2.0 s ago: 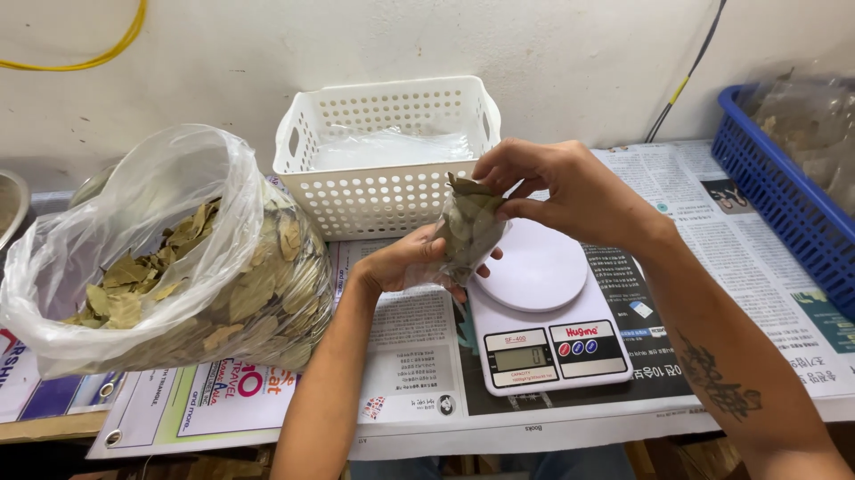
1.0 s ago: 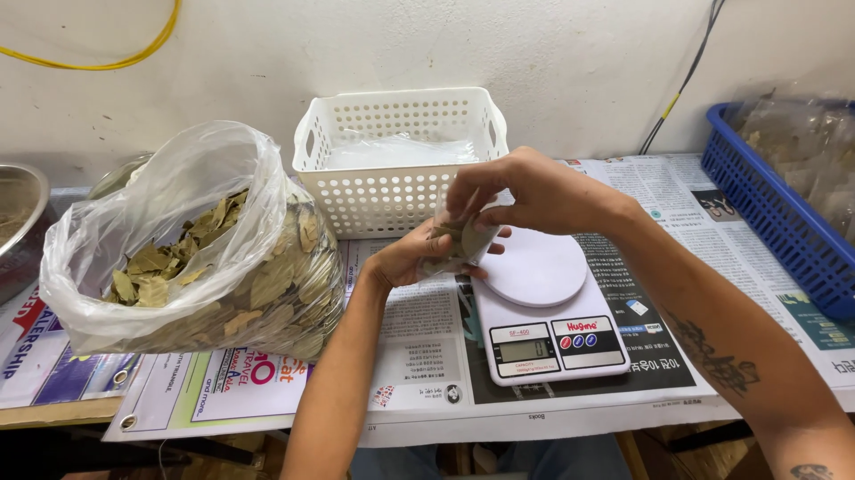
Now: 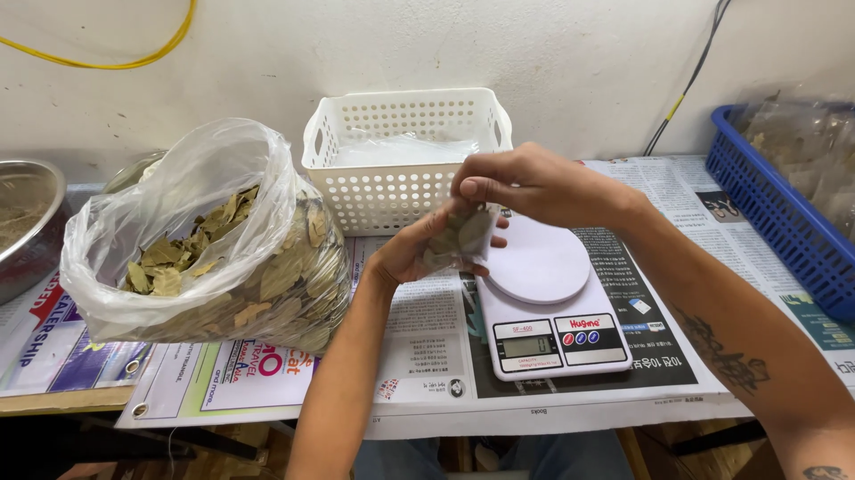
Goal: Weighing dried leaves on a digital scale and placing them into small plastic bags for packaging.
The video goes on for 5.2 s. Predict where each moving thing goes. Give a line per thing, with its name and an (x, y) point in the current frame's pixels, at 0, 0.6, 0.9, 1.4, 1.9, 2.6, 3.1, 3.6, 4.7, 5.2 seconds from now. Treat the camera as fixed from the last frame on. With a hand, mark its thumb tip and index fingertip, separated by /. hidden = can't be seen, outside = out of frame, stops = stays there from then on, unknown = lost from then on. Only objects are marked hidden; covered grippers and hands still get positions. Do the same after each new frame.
small plastic bag of dried leaves: (457, 236) (494, 234) (483, 199) (489, 196) (490, 197) (494, 195) (488, 210) (492, 218) (531, 230) (527, 257)
left hand: (445, 210)/(489, 197) (488, 254)/(494, 222) (473, 216)/(477, 184) (489, 222)/(479, 171) (488, 218)/(483, 190) (488, 225)/(488, 200) (498, 231)/(492, 189) (496, 231)/(486, 205) (518, 207)/(516, 202) (502, 228)/(484, 229)
right hand: (463, 193)/(448, 193) (472, 206)/(466, 179) (494, 191)/(493, 139) (493, 164)/(489, 156) (496, 131)/(491, 158) (506, 163)/(498, 155) (508, 187)/(510, 198) (486, 195)/(483, 194) (539, 212)/(542, 186) (555, 196)/(539, 195)

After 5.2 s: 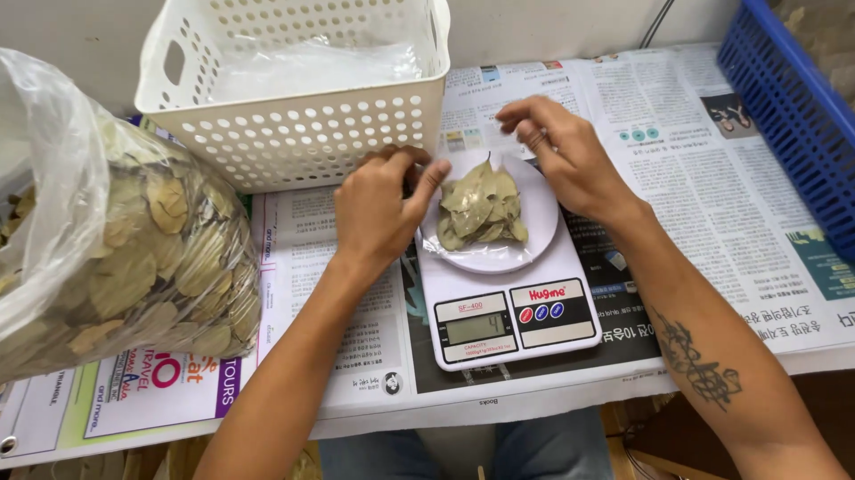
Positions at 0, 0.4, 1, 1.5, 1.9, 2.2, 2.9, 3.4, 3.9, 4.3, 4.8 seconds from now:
small plastic bag of dried leaves: (481, 207) (481, 207) (481, 207) (481, 207) (481, 207) (478, 211) (485, 172) (483, 175) (481, 162) (469, 156) (453, 165)
a few dried leaves: hidden hidden hidden hidden hidden hidden hidden hidden (497, 121) (477, 69) outside
left hand: (447, 169)/(427, 168) (386, 139)/(393, 155) (393, 140)/(397, 166) (394, 141)/(397, 171) (432, 172)/(424, 138) (452, 195)/(428, 125) (488, 219)/(474, 170) (494, 208)/(475, 205) (487, 210)/(474, 189) (466, 200)/(464, 138) (436, 211)/(449, 160)
right hand: (515, 119)/(496, 118) (587, 82)/(555, 109) (582, 82)/(548, 113) (582, 77)/(553, 109) (523, 115)/(515, 119) (497, 159)/(492, 128) (531, 117)/(525, 130) (474, 157)/(473, 152) (506, 104)/(501, 99) (501, 45)/(502, 19) outside

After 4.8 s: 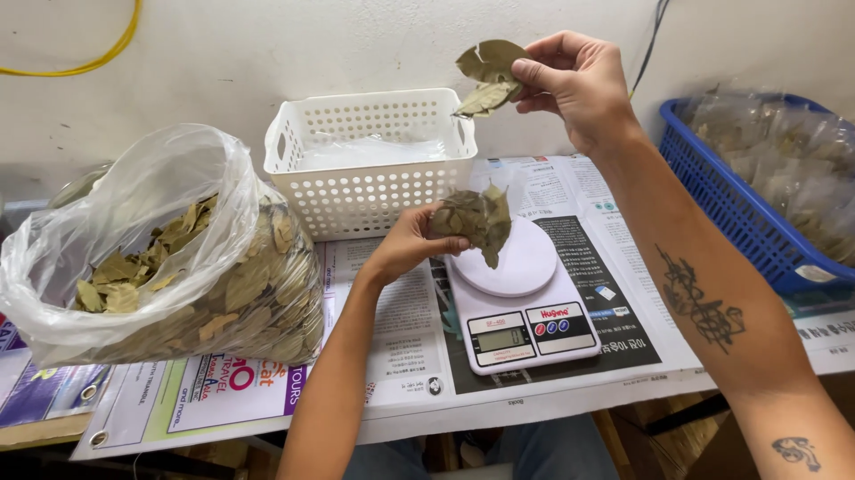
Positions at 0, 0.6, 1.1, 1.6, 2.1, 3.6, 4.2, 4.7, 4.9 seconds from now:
small plastic bag of dried leaves: (474, 220) (497, 202) (472, 208) (489, 225) (482, 231) (500, 260) stops
a few dried leaves: (490, 75) (164, 120) hidden hidden hidden hidden hidden hidden hidden
left hand: (466, 248)/(473, 215) (468, 241)/(467, 222) (472, 232)/(466, 201) (493, 240)/(485, 207) (475, 213)/(472, 205) (479, 230)/(468, 223) (434, 205)/(442, 210) (431, 203)/(441, 209) (438, 206)/(448, 220)
right hand: (511, 66)/(524, 58) (190, 110)/(199, 102) (414, 126)/(410, 116) (486, 205)/(475, 206) (510, 217)/(500, 201) (509, 212)/(513, 196) (543, 176)/(544, 185) (561, 165)/(539, 188) (544, 188)/(556, 164)

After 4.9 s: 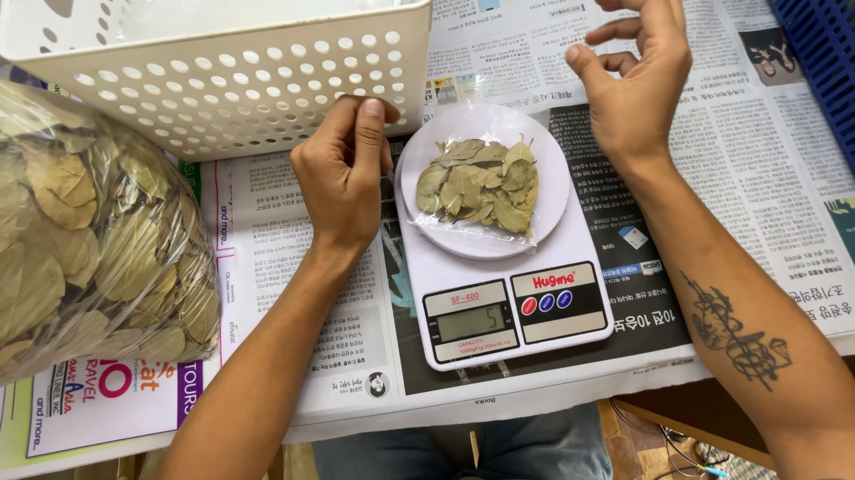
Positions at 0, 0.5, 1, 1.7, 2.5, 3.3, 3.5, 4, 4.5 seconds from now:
small plastic bag of dried leaves: (477, 183) (477, 183) (477, 183) (522, 193) outside outside outside hidden hidden
left hand: (372, 103)/(397, 124) (394, 113)/(402, 140) (420, 129)/(414, 95) (515, 168)/(481, 63) outside outside outside outside outside
right hand: (570, 47)/outside outside/(567, 65) (665, 25)/(583, 69) (584, 111)/(584, 110) outside outside outside outside outside

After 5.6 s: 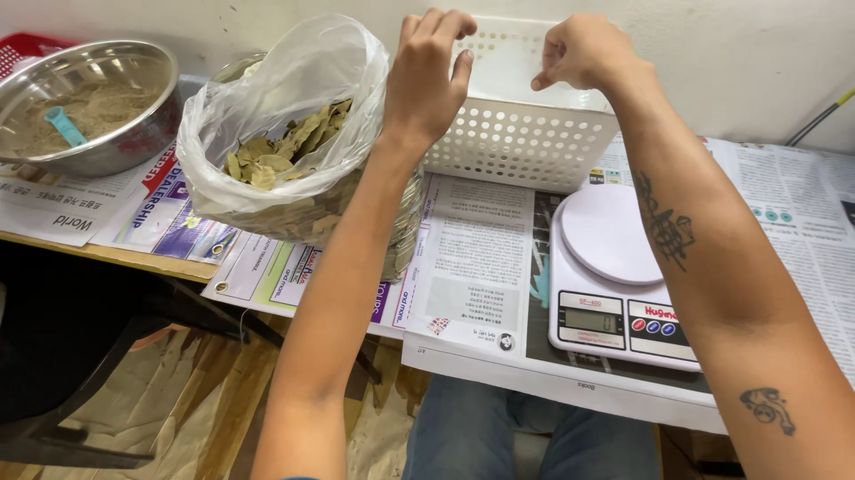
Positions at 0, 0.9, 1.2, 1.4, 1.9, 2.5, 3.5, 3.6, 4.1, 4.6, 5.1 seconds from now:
small clear plastic bag: hidden (509, 207) (486, 205) (487, 216) (482, 219) (473, 218) (496, 206) (500, 205) (496, 204) (505, 214) (495, 208)
left hand: (470, 54)/(475, 32) (494, 186)/(507, 177) (506, 220)/(492, 218) (511, 223)/(495, 225) (497, 217)/(500, 208) (502, 228)/(490, 239) (484, 243)/(459, 197) (483, 241)/(459, 197) (492, 249)/(467, 201) (524, 270)/(473, 177) (531, 258)/(472, 175)
right hand: (534, 92)/(556, 74) (533, 181)/(539, 190) (507, 208)/(510, 168) (498, 217)/(508, 205) (505, 218)/(505, 220) (489, 212)/(494, 215) (513, 177)/(478, 188) (509, 188)/(483, 216) (497, 233)/(472, 231) (499, 214)/(463, 206) (520, 205)/(481, 190)

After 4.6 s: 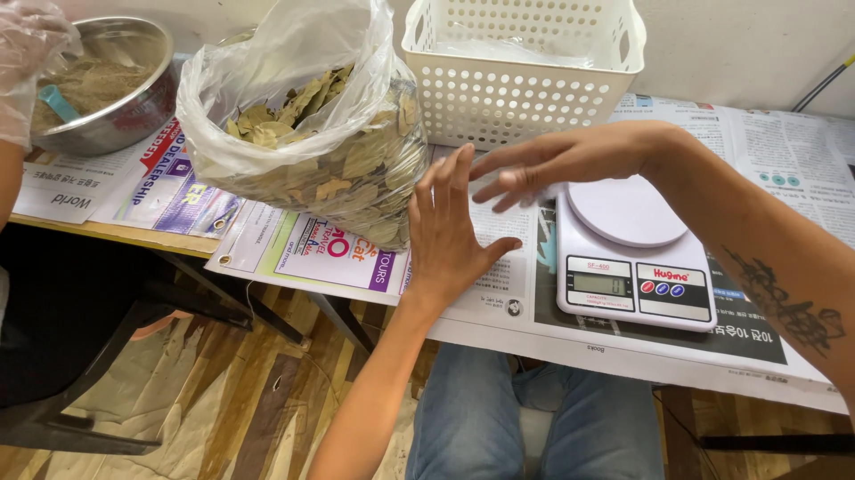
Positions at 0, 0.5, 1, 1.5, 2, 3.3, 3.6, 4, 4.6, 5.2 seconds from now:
small clear plastic bag: (501, 184) (490, 179) (474, 219) (407, 211) (405, 232) (403, 232) (411, 228) (531, 158) (539, 167) (539, 168)
handful of dried leaves: hidden hidden hidden hidden hidden (315, 41) outside outside (569, 85) (585, 91)
left hand: (521, 244)/(468, 148) (528, 229)/(467, 147) (469, 239)/(508, 175) (406, 239)/(440, 183) (406, 255)/(441, 193) (397, 246)/(435, 193) (395, 228)/(450, 187) (503, 174)/(558, 153) (522, 182)/(574, 163) (525, 177)/(566, 160)
right hand: (494, 178)/(459, 177) (515, 173)/(477, 160) (470, 169)/(445, 170) (309, 61)/(293, 71) (316, 118)/(303, 114) (340, 68)/(318, 46) outside (605, 25)/outside (552, 94)/(560, 69) (580, 93)/(588, 87)

